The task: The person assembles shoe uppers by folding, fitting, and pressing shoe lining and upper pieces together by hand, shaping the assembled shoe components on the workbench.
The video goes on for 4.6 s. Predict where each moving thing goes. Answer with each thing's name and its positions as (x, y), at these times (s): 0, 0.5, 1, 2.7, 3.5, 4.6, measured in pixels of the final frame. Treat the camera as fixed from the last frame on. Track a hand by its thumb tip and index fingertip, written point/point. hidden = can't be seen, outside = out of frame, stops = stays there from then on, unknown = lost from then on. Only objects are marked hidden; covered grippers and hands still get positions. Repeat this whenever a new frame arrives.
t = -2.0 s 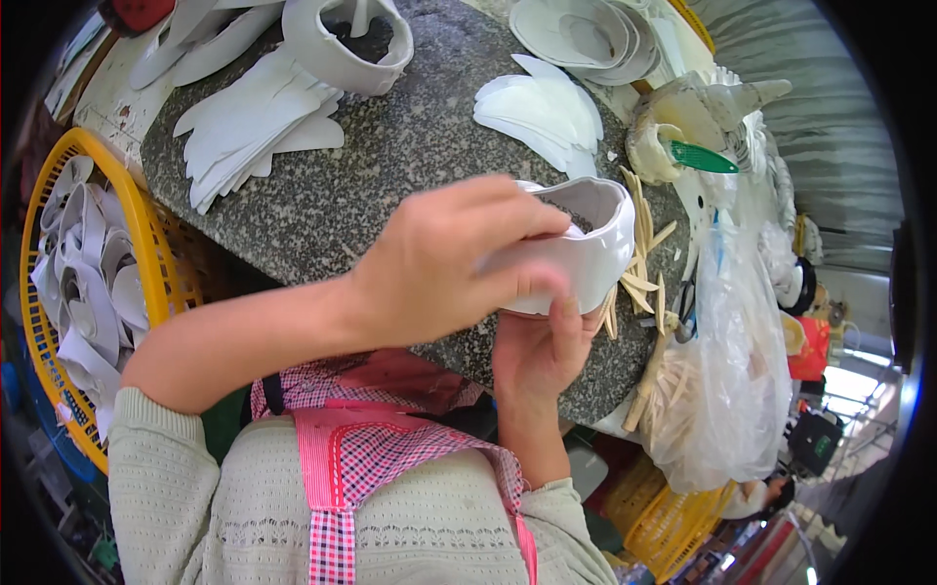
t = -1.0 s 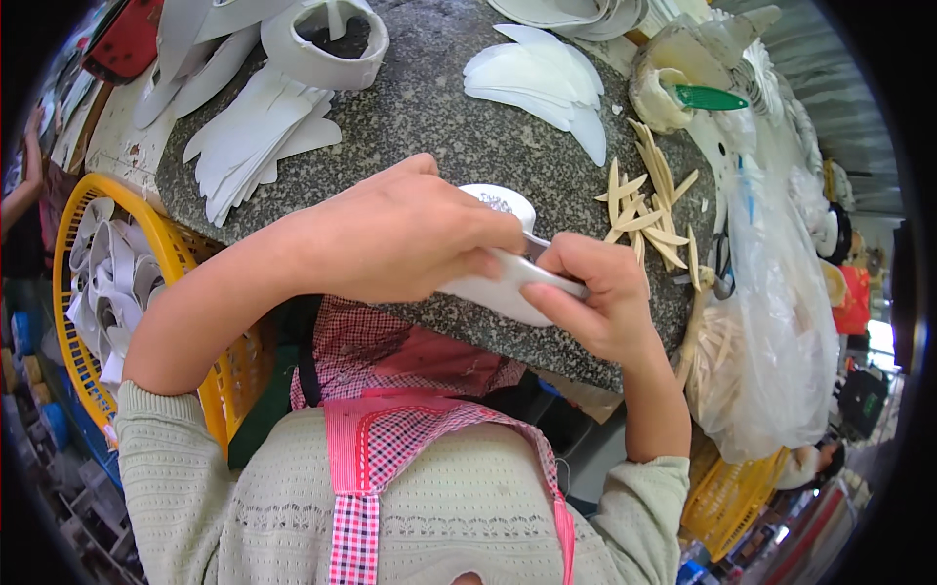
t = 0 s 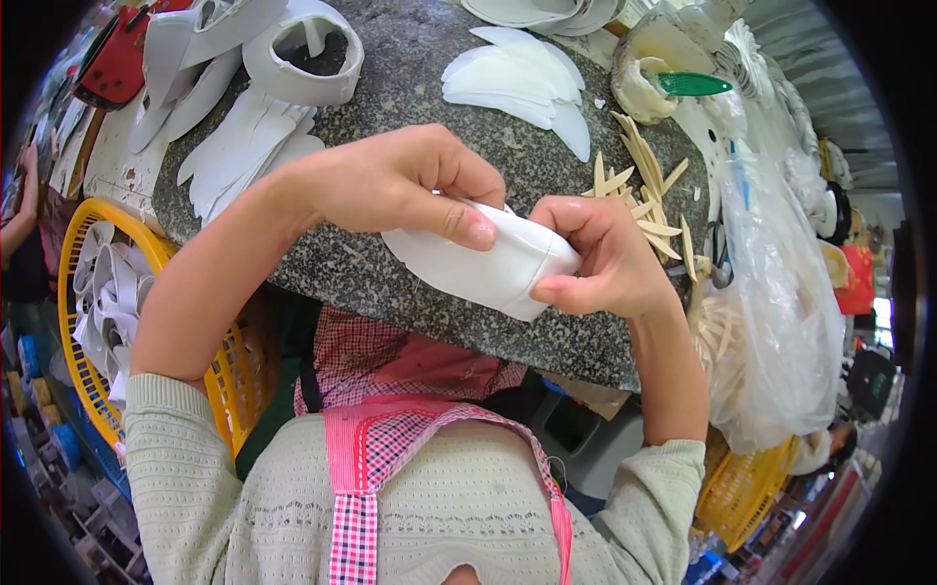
white shoe upper with rhinestone bow: (483, 256) (478, 246) (570, 212) (483, 195) (486, 199) (487, 225)
left hand: (493, 256)/(471, 246) (495, 232)/(473, 234) (485, 320)/(487, 276) (423, 243)/(444, 223) (393, 247)/(435, 220) (461, 167)/(468, 138)
right hand: (532, 297)/(527, 261) (530, 290)/(512, 253) (621, 308)/(567, 262) (523, 238)/(512, 211) (519, 310)/(496, 271) (571, 210)/(536, 184)

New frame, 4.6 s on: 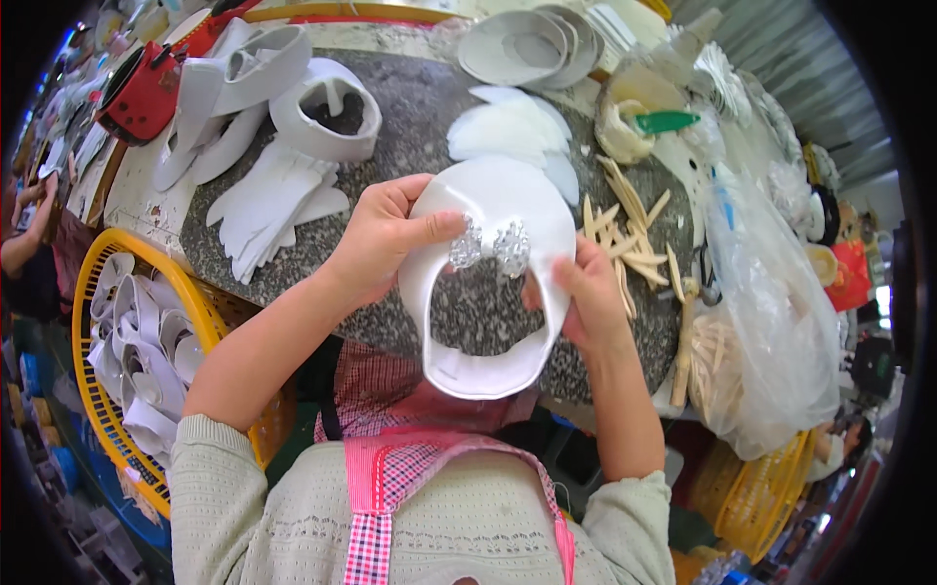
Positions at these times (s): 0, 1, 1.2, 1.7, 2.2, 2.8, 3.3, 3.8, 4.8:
white shoe upper with rhinestone bow: (488, 271) (264, 93) (264, 93) (229, 83) (242, 93) stops
white shoe upper with rhinestone bow: (325, 111) (364, 125) (354, 134) (428, 173) (446, 243) stops
translucent crescent toe stiffener: hidden hidden hidden hidden (553, 167) (550, 170) (451, 79) (489, 287) (445, 292)
left hand: (465, 224)/(469, 199) (395, 170)/(405, 115) (351, 144)/(362, 112) (295, 99)/(278, 60) (442, 312)/(448, 261) (537, 152)/(525, 136) (451, 52)/(439, 61) (419, 306)/(428, 284) (406, 290)/(393, 281)
right hand: (553, 253)/(526, 234) (393, 161)/(419, 105) (387, 173)/(383, 89) (465, 193)/(456, 192) (560, 167)/(547, 151) (564, 139)/(563, 111) (533, 148)/(534, 136) (487, 276)/(484, 257) (465, 299)/(483, 294)

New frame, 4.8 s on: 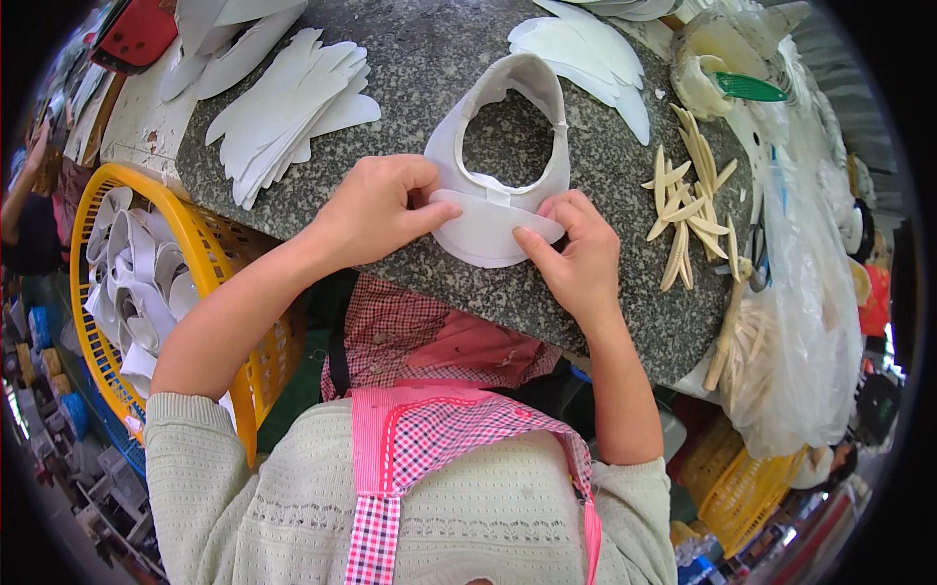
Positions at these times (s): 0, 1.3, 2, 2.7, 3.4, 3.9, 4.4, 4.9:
white shoe upper with rhinestone bow: (498, 161) (551, 282) (611, 201) (588, 174) (581, 141) (541, 167) (528, 149) (528, 149)
left hand: (449, 216)/(432, 203) (441, 200)/(534, 283) (526, 234)/(585, 127) (497, 75)/(517, 97) (506, 182)/(513, 171) (531, 93)/(514, 80) (291, 65)/(309, 43) (299, 58)/(300, 50)
right hand: (518, 234)/(539, 230) (642, 313)/(594, 271) (604, 191)/(592, 162) (591, 225)/(616, 179) (544, 224)/(544, 217) (532, 219)/(524, 218) (546, 188)/(628, 126) (321, 112)/(325, 53)

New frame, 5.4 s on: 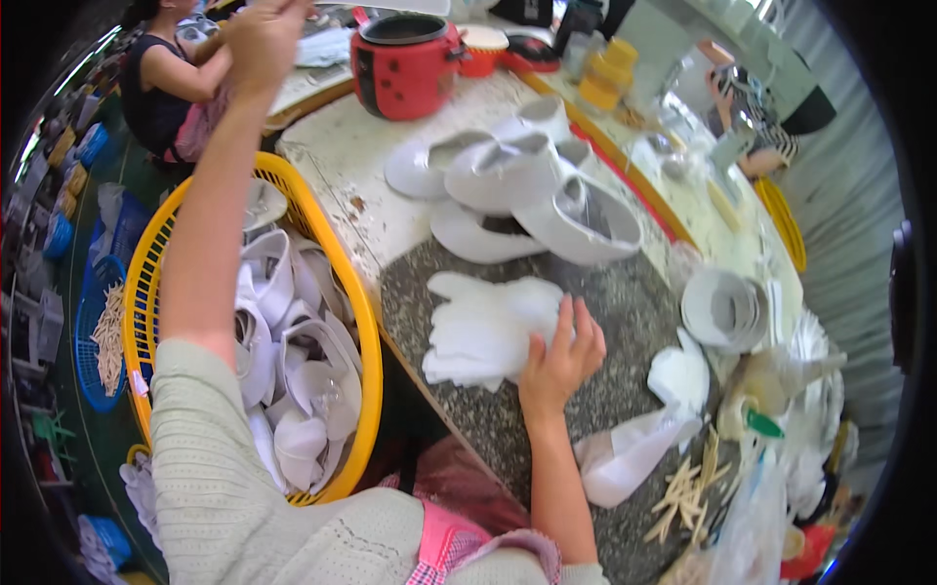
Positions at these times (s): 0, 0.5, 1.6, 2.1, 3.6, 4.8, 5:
white shoe upper with rhinestone bow: (632, 453) (632, 453) (632, 453) (632, 453) (572, 450) (575, 459) (601, 461)
white heel stiffener piece: (373, 6) (402, 36) (396, 39) outside (616, 505) hidden hidden
left hand: outside (382, 31)/(395, 24) (392, 38)/(388, 29) outside (566, 447)/(578, 439) (530, 438)/(548, 431) (544, 450)/(570, 438)
right hand: (524, 335)/(555, 301) (499, 407)/(510, 379) (497, 408)/(501, 388) (545, 404)/(568, 379) (615, 509)/(627, 506) (568, 472)/(581, 459) (558, 471)/(570, 458)

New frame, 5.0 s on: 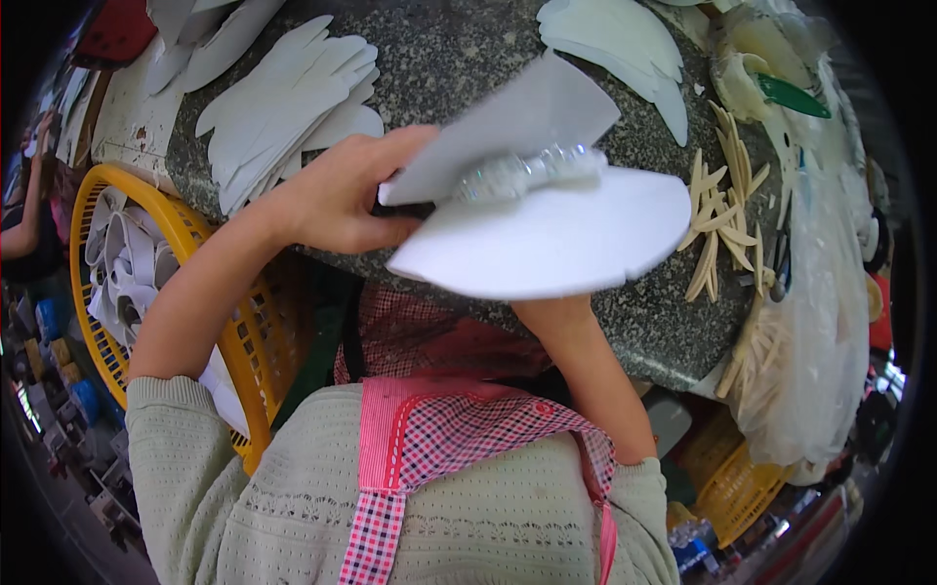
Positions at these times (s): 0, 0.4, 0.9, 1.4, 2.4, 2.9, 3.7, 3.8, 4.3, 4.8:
white shoe upper with rhinestone bow: (534, 193) (541, 217) (544, 134) (613, 149) (463, 163) (439, 164) (438, 171) (432, 165) (558, 192) (641, 214)
white heel stiffener piece: hidden hidden (519, 200) (501, 202) (466, 207) (466, 205) hidden hidden hidden hidden
left hand: (415, 215)/(443, 177) (435, 230)/(474, 191) (453, 221)/(476, 180) (488, 182)/(533, 152) (420, 250)/(447, 215) (419, 253)/(437, 222) (443, 351)/(424, 342) (434, 397)/(403, 383) (480, 282)/(436, 190) (620, 281)/(617, 147)
right hand: (488, 236)/(491, 209) (478, 236)/(491, 196) (546, 191)/(558, 163) (541, 224)/(557, 190) (501, 202)/(502, 186) (515, 237)/(504, 205) (520, 227)/(508, 205) (520, 218)/(507, 200) (621, 231)/(598, 211) (657, 299)/(675, 200)

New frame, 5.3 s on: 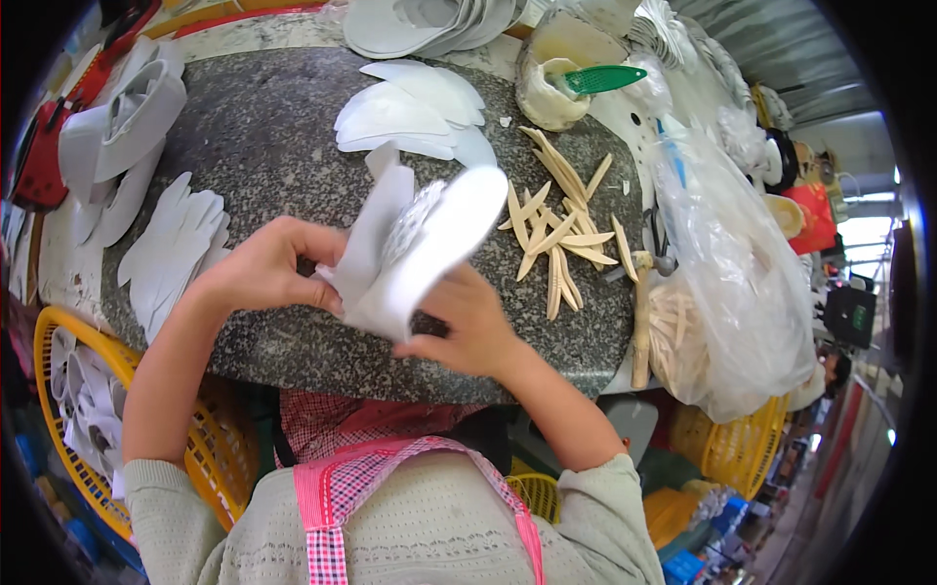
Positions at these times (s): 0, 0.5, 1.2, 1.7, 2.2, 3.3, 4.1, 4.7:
white shoe upper with rhinestone bow: (410, 246) (368, 244) (326, 290) (323, 305) (340, 292) (356, 255) (358, 263) (441, 289)
thin beige tapered strip: hidden (551, 225) hidden hidden hidden (353, 280) hidden hidden
left hand: (341, 312)/(351, 278) (308, 325)/(317, 291) (289, 331)/(294, 298) (286, 340)/(298, 324) (275, 352)/(284, 335) (284, 336)/(295, 320) (282, 338)/(302, 317) (338, 274)/(337, 243)
right hand: (407, 322)/(413, 285) (536, 232)/(552, 225) (357, 324)/(334, 314) (348, 316)/(339, 303) (352, 310)/(354, 301) (353, 284)/(356, 267) (346, 330)/(341, 295) (434, 375)/(405, 324)

